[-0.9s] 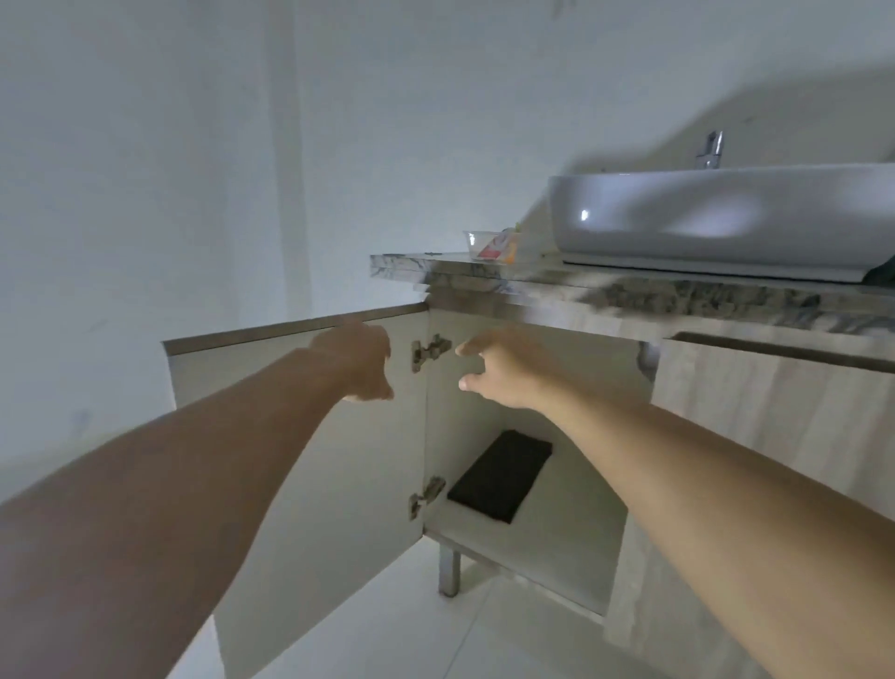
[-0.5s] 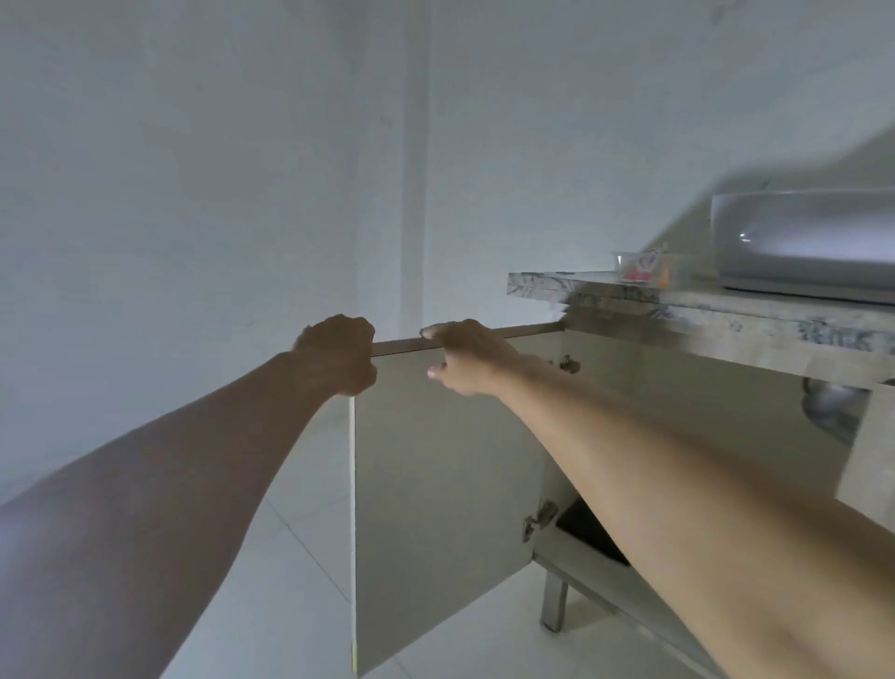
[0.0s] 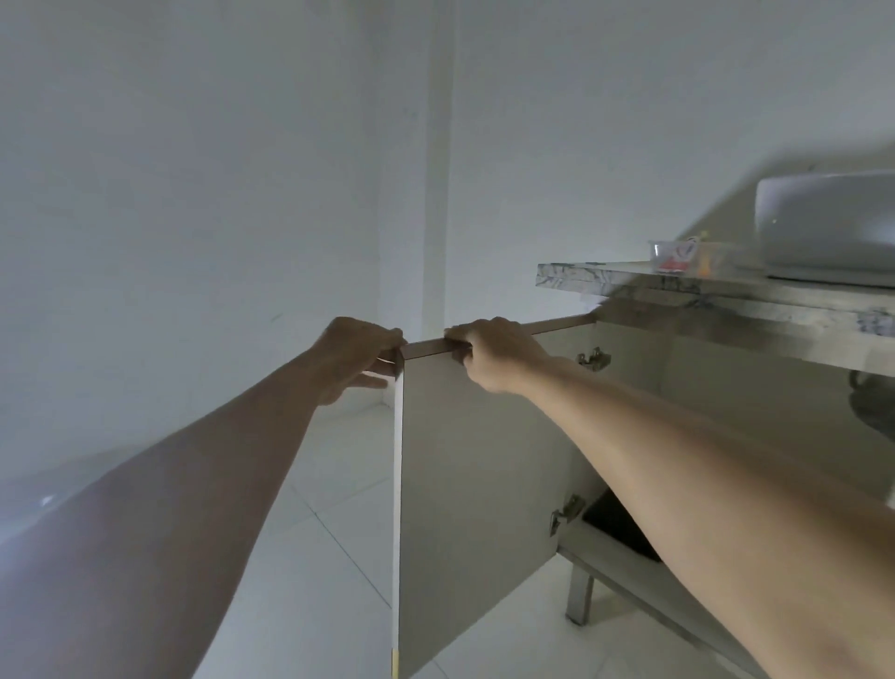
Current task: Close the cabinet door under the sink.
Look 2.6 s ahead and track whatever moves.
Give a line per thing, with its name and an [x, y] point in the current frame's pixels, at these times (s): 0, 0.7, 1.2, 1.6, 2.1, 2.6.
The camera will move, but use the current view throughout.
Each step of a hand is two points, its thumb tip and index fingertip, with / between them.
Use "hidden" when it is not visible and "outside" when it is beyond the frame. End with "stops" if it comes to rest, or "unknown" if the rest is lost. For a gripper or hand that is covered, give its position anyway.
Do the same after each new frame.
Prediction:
light wood-grain cabinet door: [489, 476] [625, 523] [718, 523] [742, 524] [726, 497] [700, 460]
left hand: [402, 341]/[409, 354] [590, 461]/[609, 441] [749, 424]/[704, 370] [788, 428]/[805, 347] [817, 485]/[804, 375] [827, 494]/[811, 379]
right hand: [467, 349]/[450, 355] [640, 379]/[662, 388] [832, 406]/[837, 427] outside outside [875, 461]/outside

